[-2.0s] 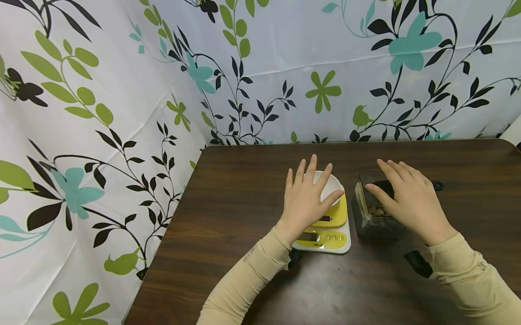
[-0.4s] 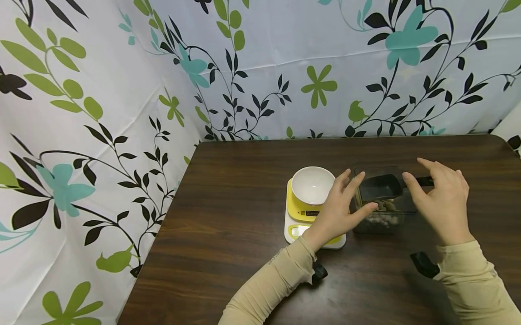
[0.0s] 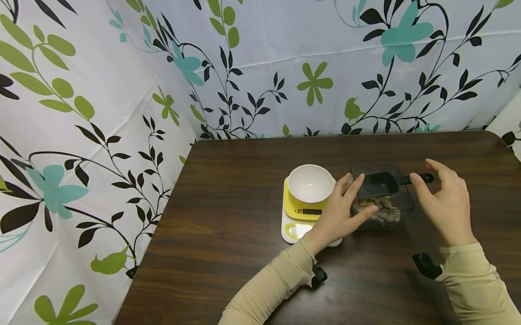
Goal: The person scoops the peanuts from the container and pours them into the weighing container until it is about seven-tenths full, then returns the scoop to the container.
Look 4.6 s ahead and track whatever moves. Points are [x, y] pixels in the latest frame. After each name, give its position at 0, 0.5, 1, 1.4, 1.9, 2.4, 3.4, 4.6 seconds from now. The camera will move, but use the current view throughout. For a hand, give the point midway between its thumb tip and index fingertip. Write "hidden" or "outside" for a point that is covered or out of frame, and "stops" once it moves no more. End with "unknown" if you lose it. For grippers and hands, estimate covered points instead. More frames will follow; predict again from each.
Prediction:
black plastic scoop: [389, 182] [389, 182] [387, 182] [387, 180] [394, 171] [398, 178] [391, 185] [387, 186]
right hand: [415, 166] [417, 167] [408, 175] [411, 175] [426, 163] [417, 160] [406, 172] [407, 178]

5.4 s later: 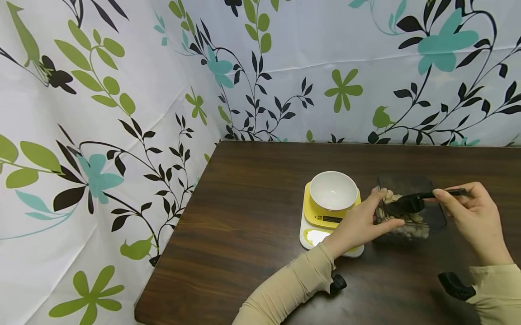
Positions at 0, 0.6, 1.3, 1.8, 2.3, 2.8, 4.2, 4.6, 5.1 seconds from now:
black plastic scoop: [415, 200] [411, 198] [415, 198] [418, 198] [419, 201] [421, 203] [429, 206] stops
right hand: [431, 192] [426, 193] [435, 188] [439, 186] [445, 192] [448, 196] [457, 203] unknown

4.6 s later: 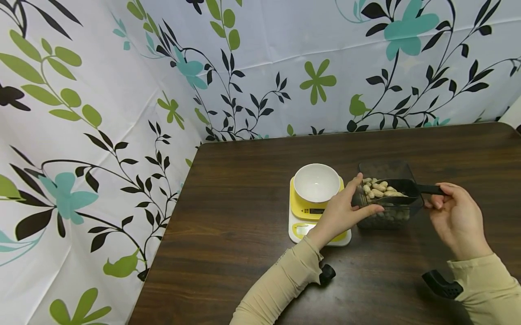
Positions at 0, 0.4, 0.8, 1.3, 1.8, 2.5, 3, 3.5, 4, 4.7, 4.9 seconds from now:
black plastic scoop: [403, 190] [401, 191] [405, 190] [409, 189] [413, 182] [376, 161] [343, 168] [344, 172] [346, 174] [356, 164] [385, 152]
scoopful of peanuts: [381, 192] [381, 193] [381, 191] [386, 188] [389, 181] [352, 166] [327, 173] [321, 183] [314, 190] stops
left hand: [366, 190] [366, 189] [367, 189] [367, 189] [364, 185] [323, 172] [309, 183] [308, 184] unknown

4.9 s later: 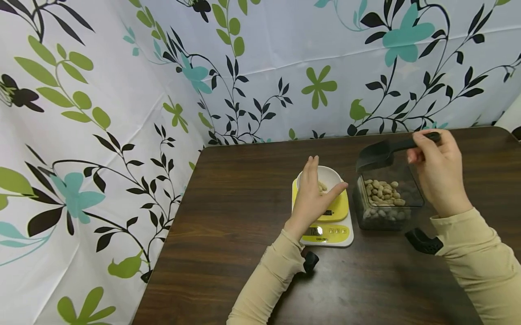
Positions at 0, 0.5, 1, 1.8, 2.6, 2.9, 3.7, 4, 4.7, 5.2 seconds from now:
black plastic scoop: [386, 152] [416, 164] [403, 172] [397, 176] [394, 175] [394, 178] [391, 179] [391, 179] [399, 186] [405, 186]
left hand: [326, 170] [366, 175] [371, 185] stops
right hand: [411, 135] [433, 141] [402, 160] [400, 163] [404, 165] [401, 166] [407, 164] [408, 165] [424, 175] [431, 177]

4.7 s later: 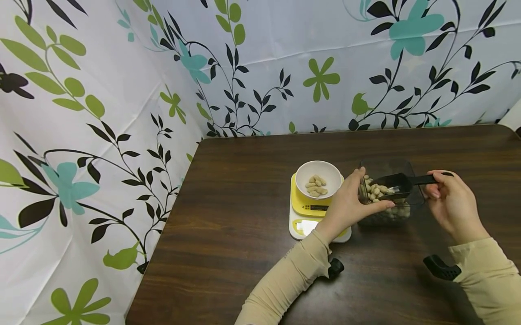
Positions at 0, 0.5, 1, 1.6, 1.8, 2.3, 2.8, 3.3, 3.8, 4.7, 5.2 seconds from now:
black plastic scoop: [401, 184] [406, 184] [409, 184] [402, 183] [404, 183] [410, 184] [413, 170] [380, 155] [359, 159] [354, 167] [354, 166]
scoopful of peanuts: [379, 190] [384, 186] [386, 186] [382, 186] [384, 184] [389, 184] [389, 172] [359, 159] [342, 165] [326, 183] [323, 185]
right hand: [427, 174] [434, 176] [436, 178] [432, 175] [435, 177] [439, 179] [443, 167] [408, 147] [384, 147] [367, 153] [370, 151]

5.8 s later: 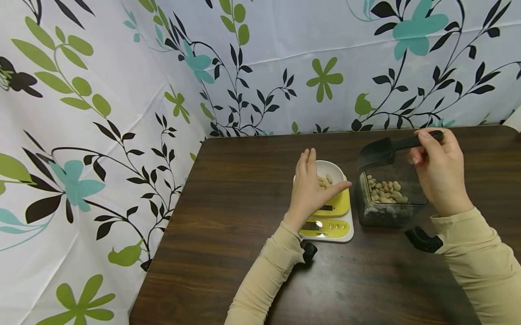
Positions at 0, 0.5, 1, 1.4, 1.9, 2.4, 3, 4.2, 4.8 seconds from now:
black plastic scoop: [388, 149] [413, 153] [410, 165] [407, 171] [404, 176] [402, 182] [404, 187] [401, 188] [397, 184]
left hand: [326, 165] [368, 170] [377, 180] [375, 181] unknown
right hand: [414, 134] [430, 132] [409, 146] [401, 153] [393, 160] [396, 164] [402, 170] [409, 174] [413, 172]

